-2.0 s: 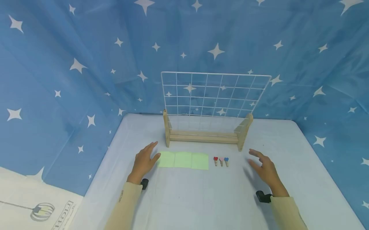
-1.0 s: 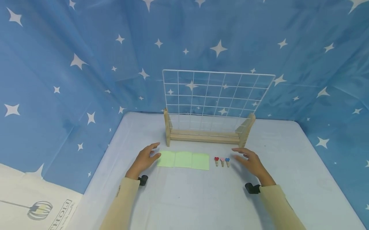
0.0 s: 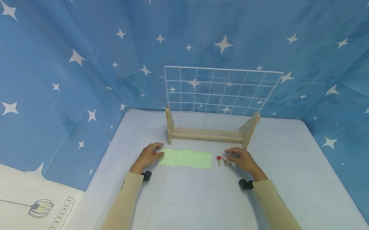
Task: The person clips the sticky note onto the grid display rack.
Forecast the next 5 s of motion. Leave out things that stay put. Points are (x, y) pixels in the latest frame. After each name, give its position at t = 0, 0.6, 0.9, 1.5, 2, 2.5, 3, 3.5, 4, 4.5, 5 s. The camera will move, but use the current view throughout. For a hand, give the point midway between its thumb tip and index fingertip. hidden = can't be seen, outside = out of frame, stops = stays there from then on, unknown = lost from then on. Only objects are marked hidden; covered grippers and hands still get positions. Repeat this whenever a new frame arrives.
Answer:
light green sticky note: (168, 157) (168, 157) (168, 157) (168, 156) (168, 157) (167, 155) (166, 153) (167, 151) (168, 148) (168, 143) (170, 143)
red heart wooden clip: (219, 160) (219, 160) (219, 159) (219, 158) (221, 154) (223, 150) (223, 148) (224, 145) (225, 141) (223, 138) (222, 134)
left hand: (166, 149) (166, 151) (166, 151) (165, 153) (164, 151) (163, 149) (162, 146) (164, 142) (165, 140) (165, 135) (167, 135)
right hand: (228, 156) (223, 157) (222, 159) (223, 159) (224, 154) (226, 150) (227, 148) (228, 145) (229, 140) (226, 137) (226, 134)

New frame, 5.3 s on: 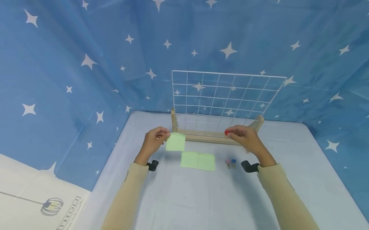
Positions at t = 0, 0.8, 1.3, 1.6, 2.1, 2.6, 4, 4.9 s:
light green sticky note: (176, 142) (180, 136) (183, 134) (183, 132) (184, 129) (187, 126) (192, 119) (193, 113)
red heart wooden clip: (227, 134) (223, 130) (221, 129) (221, 127) (222, 123) (220, 120) (218, 111) (214, 103)
left hand: (173, 134) (175, 127) (178, 125) (179, 123) (179, 120) (183, 117) (187, 109) (188, 104)
right hand: (230, 134) (227, 130) (226, 128) (226, 126) (227, 123) (225, 120) (221, 110) (219, 102)

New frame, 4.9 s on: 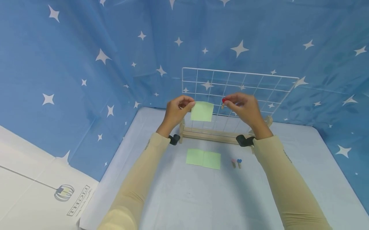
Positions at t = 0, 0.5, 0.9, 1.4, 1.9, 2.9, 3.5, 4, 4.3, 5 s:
light green sticky note: (202, 111) (204, 110) (203, 107) (204, 105) (203, 104) (202, 100) (202, 96) (202, 94) stops
red heart wooden clip: (224, 102) (223, 101) (222, 100) (221, 98) (221, 97) (218, 93) (216, 91) (214, 87) (211, 84) (205, 81)
left hand: (197, 102) (199, 100) (199, 98) (199, 95) (199, 94) (198, 90) (197, 86) (197, 85) stops
right hand: (228, 101) (228, 100) (227, 98) (226, 96) (225, 95) (222, 91) (220, 88) (219, 84) (215, 82) (209, 77)

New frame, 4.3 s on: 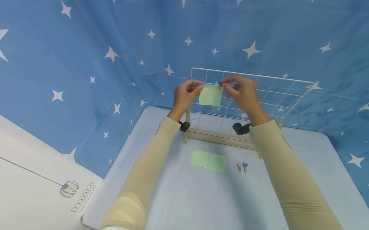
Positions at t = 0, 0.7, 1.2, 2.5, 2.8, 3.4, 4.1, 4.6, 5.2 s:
red heart wooden clip: (221, 86) (214, 82) stops
left hand: (206, 85) (207, 83) (203, 83) (205, 98) (207, 103) (211, 111) (212, 117) (215, 122) (214, 127)
right hand: (225, 83) (219, 78) (222, 77) (235, 99) (237, 104) (243, 114) (248, 124) (253, 129) (255, 134)

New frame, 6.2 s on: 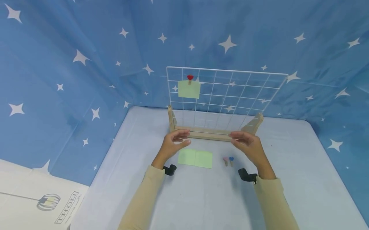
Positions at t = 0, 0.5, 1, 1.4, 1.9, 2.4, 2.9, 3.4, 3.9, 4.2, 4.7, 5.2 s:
left hand: (192, 137) (191, 140) (191, 143) (190, 145) (190, 146) (188, 147) (186, 148) (186, 149) (185, 152) stops
right hand: (235, 138) (234, 142) (233, 146) (232, 147) (232, 151) (232, 153) (231, 155) (231, 158) (229, 159) (229, 160) (229, 159) (228, 157)

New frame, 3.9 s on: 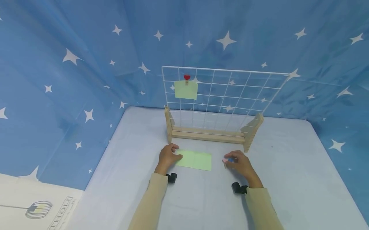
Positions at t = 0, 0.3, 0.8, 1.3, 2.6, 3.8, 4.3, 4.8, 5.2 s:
light green sticky note: (185, 159) (185, 159) (185, 159) (184, 159) (186, 156) (186, 154) (188, 153) stops
pink heart wooden clip: (224, 162) (225, 163) (225, 161) (224, 160) (225, 160) (230, 149) (231, 147) (232, 145) (231, 144)
left hand: (183, 154) (183, 154) (182, 154) (181, 152) (181, 149) (182, 146) (183, 145) stops
right hand: (228, 161) (228, 162) (228, 160) (228, 158) (229, 157) (233, 146) (234, 143) stops

